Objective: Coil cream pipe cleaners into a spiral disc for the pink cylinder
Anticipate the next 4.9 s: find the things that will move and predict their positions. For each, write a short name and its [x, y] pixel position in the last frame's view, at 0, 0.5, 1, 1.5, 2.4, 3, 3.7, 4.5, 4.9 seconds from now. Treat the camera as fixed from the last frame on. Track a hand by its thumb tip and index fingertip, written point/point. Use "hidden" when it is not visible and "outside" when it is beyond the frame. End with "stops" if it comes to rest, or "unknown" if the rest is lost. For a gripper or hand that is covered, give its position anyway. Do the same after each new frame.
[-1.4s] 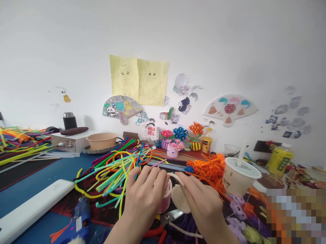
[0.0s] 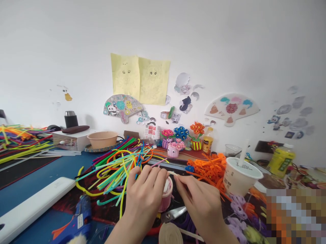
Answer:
short cream pipe cleaner: [170, 173] [170, 172] [170, 169] [171, 172] [173, 172] [174, 175] [173, 173] [174, 178] [174, 174]
left hand: [166, 174]/[166, 175] [166, 172]/[166, 175] [163, 170]/[164, 172] [166, 173]/[167, 177] [169, 173]/[169, 179] [170, 176]/[168, 195] [169, 174]/[168, 189] [166, 173]/[172, 180] [165, 171]/[168, 180]
right hand: [178, 178]/[176, 182] [179, 179]/[178, 187] [176, 175]/[179, 171] [179, 177]/[177, 179] [183, 176]/[178, 174] [181, 180]/[176, 184] [181, 178]/[177, 179] [176, 177]/[174, 195] [181, 179]/[179, 193]

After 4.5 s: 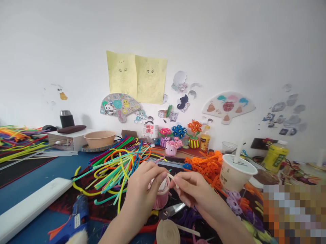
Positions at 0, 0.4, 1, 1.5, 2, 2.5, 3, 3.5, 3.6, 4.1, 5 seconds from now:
short cream pipe cleaner: [171, 176] [171, 172] [172, 171] [172, 174] [173, 174] [175, 176] [175, 176] [176, 179] [177, 179] [179, 178] [181, 178]
right hand: [173, 175]/[171, 192] [178, 176]/[175, 191] [179, 177]/[177, 187] [178, 173]/[177, 190] [178, 171]/[174, 189] [177, 176]/[174, 190] [178, 173]/[174, 190] [177, 179]/[176, 192] [177, 178]/[175, 192] [179, 176]/[181, 192] [178, 172]/[177, 187]

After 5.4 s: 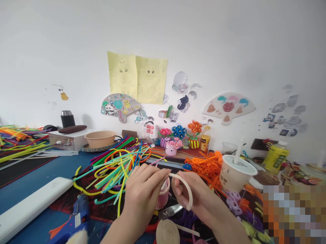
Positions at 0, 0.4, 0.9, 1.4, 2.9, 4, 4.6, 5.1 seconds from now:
short cream pipe cleaner: [183, 182] [187, 182] [182, 188] [182, 190] [174, 176] [173, 168] [175, 166] [171, 167]
left hand: [164, 174]/[170, 174] [162, 177]/[170, 176] [165, 176]/[171, 176] [167, 178]/[173, 177] [162, 173]/[164, 173] [169, 171]/[169, 181] [173, 181]/[169, 187] [166, 177]/[163, 188]
right hand: [178, 171]/[175, 190] [180, 171]/[177, 190] [177, 176]/[176, 188] [176, 177]/[174, 189] [172, 176]/[170, 187] [182, 173]/[179, 187] [187, 174]/[184, 184] [180, 174]/[178, 189]

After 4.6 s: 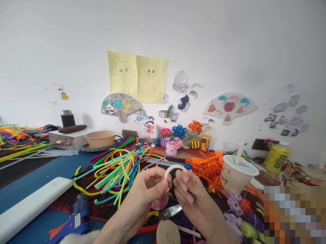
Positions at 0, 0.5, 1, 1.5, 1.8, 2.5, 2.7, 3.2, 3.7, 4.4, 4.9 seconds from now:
short cream pipe cleaner: [175, 167] [171, 168] [176, 168] [179, 182] [178, 180] [177, 182] [174, 177] [173, 172] [171, 163] [173, 169] [175, 166]
left hand: [174, 182]/[169, 188] [166, 178]/[164, 189] [174, 181]/[170, 192] [178, 181]/[171, 199] [176, 179]/[171, 194] [170, 173]/[168, 182] [169, 176]/[170, 182] [160, 173]/[161, 179] [162, 169]/[162, 178] [172, 179]/[168, 183] [173, 181]/[169, 181]
right hand: [187, 175]/[185, 185] [181, 175]/[179, 190] [191, 164]/[176, 171] [178, 177]/[176, 180] [179, 177]/[177, 183] [178, 178]/[178, 186] [178, 177]/[178, 185] [182, 172]/[178, 159] [174, 176]/[176, 184] [178, 174]/[179, 183] [181, 180]/[182, 183]

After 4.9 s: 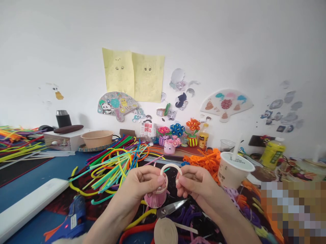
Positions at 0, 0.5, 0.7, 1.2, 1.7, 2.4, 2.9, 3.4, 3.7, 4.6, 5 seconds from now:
cream spiral pipe cleaner disc: [166, 232] [166, 232] [166, 232] [166, 232] [166, 232] [166, 232] [166, 242] [172, 212] [195, 152] [190, 115] [194, 116]
short cream pipe cleaner: [171, 165] [171, 165] [170, 168] [168, 177] [159, 167] [155, 172] [162, 173] [159, 170] [178, 150] [185, 134] hidden
left hand: [169, 179]/[165, 180] [170, 181]/[162, 187] [171, 185]/[164, 189] [171, 182]/[166, 191] [169, 177]/[164, 185] [151, 159]/[148, 173] [156, 163]/[154, 173] [160, 159]/[158, 170] [186, 131]/[180, 148] [190, 117]/[188, 126] [183, 117]/[179, 126]
right hand: [177, 178]/[178, 181] [178, 176]/[177, 179] [178, 171]/[177, 177] [173, 175]/[170, 181] [162, 186]/[165, 187] [168, 200]/[172, 202] outside/[162, 223] [170, 212]/[175, 203] [190, 149]/[186, 150] [204, 113]/[187, 114] [192, 119]/[187, 124]

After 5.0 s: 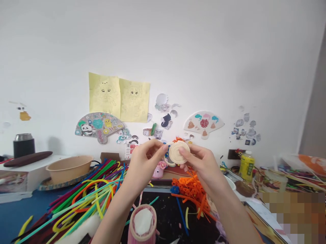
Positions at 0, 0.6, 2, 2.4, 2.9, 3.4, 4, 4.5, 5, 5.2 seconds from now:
cream spiral pipe cleaner disc: [179, 152] [177, 155] [185, 158] [184, 157] [179, 159] [178, 158] [178, 158] [177, 159] [180, 154] [180, 153]
left hand: [169, 146]/[167, 154] [168, 147]/[168, 157] [175, 151]/[176, 159] [176, 150]/[177, 158] [174, 151]/[173, 160] [172, 149]/[172, 158] [171, 149]/[172, 158] [171, 150]/[171, 160] [176, 156]/[174, 160] [177, 155]/[174, 161]
right hand: [178, 148]/[174, 151] [176, 150]/[173, 153] [178, 144]/[175, 151] [180, 143]/[177, 150] [179, 149]/[179, 151] [179, 150]/[178, 151] [178, 151]/[176, 152] [177, 150]/[177, 151] [184, 145]/[183, 145] [185, 144]/[184, 144]

